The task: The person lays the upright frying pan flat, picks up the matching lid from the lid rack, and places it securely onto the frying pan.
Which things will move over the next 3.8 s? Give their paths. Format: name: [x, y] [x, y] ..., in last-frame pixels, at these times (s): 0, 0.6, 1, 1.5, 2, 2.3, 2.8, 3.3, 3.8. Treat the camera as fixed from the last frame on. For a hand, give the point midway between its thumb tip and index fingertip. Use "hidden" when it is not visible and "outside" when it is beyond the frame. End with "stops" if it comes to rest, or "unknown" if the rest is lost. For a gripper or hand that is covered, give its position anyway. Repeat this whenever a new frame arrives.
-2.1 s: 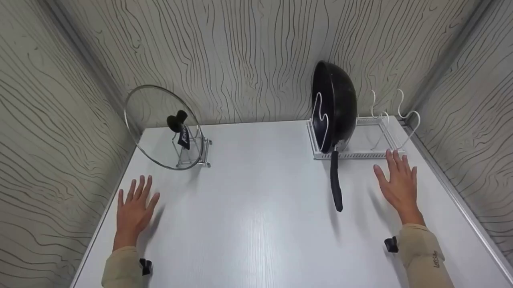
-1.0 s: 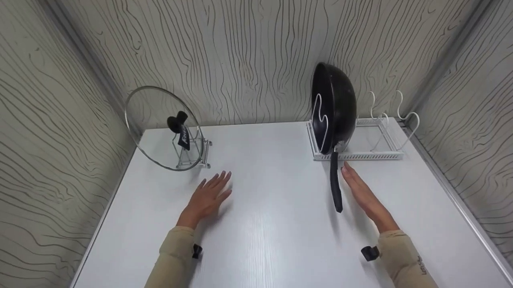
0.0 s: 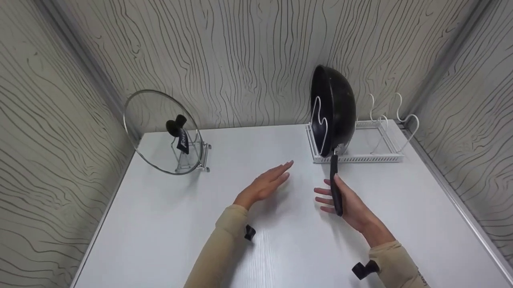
left hand: [296, 175] [329, 176] [334, 174] [339, 171] [344, 166] stops
right hand: [335, 184] [335, 185] [334, 185] [331, 188] [329, 194] [332, 195] [332, 195] [332, 198] [331, 200]

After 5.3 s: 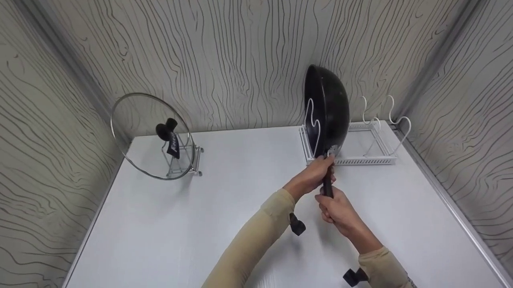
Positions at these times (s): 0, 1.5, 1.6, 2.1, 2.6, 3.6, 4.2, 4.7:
black frying pan: [327, 114] [330, 106] [331, 106] [332, 102] [333, 101] [337, 96] [341, 93] [342, 92]
left hand: [340, 167] [342, 163] [343, 163] [344, 161] [345, 160] [349, 158] [352, 157] [353, 156]
right hand: [324, 204] [326, 202] [326, 201] [328, 201] [328, 200] [331, 199] stops

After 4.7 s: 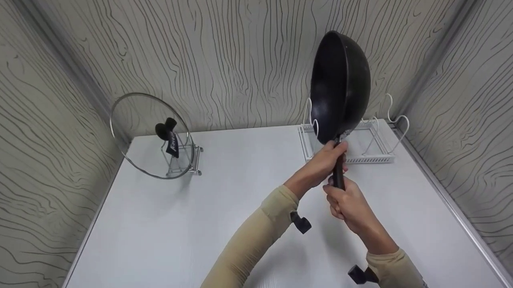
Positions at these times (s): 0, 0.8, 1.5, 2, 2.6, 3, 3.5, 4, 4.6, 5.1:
black frying pan: [340, 90] [345, 87] [344, 87] [347, 86] [348, 85] [349, 85] [351, 82] [353, 82] [355, 83] [358, 82]
left hand: [352, 154] [356, 153] [356, 153] [357, 152] [358, 152] [358, 152] [360, 151] [361, 151] stops
right hand: [332, 196] [336, 195] [337, 195] [337, 194] [337, 193] [336, 192] [337, 192] [339, 192] stops

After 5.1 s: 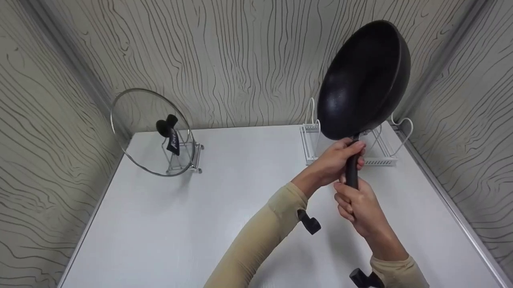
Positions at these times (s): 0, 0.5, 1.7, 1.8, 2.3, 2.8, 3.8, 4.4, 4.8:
black frying pan: [363, 83] [366, 82] [361, 80] [360, 80] [353, 81] [345, 82] [328, 88] [318, 93] [309, 99]
left hand: [369, 152] [371, 152] [366, 151] [365, 150] [360, 152] [353, 152] [339, 155] [329, 159] [322, 162]
right hand: [344, 193] [345, 192] [339, 191] [339, 191] [334, 192] [328, 194] [317, 197] [309, 201] [304, 204]

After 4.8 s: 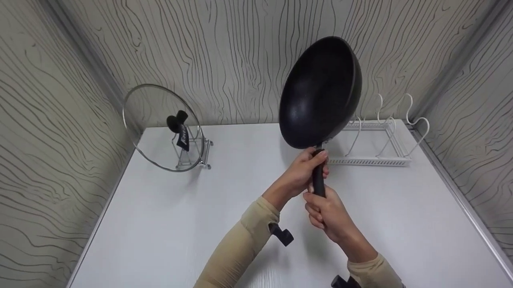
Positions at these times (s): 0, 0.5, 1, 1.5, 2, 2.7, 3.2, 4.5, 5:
black frying pan: [321, 96] [312, 100] [301, 103] [294, 103] [286, 107] [283, 112] [283, 115] [274, 120] [273, 122]
left hand: [332, 161] [325, 164] [315, 165] [311, 163] [306, 162] [305, 163] stops
right hand: [313, 203] [306, 205] [300, 207] [300, 205] [296, 208] [295, 204] [295, 204] [295, 196] [300, 197]

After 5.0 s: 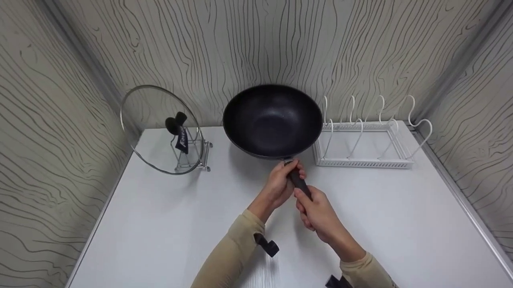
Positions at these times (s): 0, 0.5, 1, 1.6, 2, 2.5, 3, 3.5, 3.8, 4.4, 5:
black frying pan: [273, 124] [272, 128] [274, 127] [278, 126] [278, 125] [278, 125] [278, 129] [277, 130] [277, 132] [276, 134] [275, 136]
right hand: [301, 201] [303, 202] [299, 201] [297, 207] [295, 208] [295, 206] stops

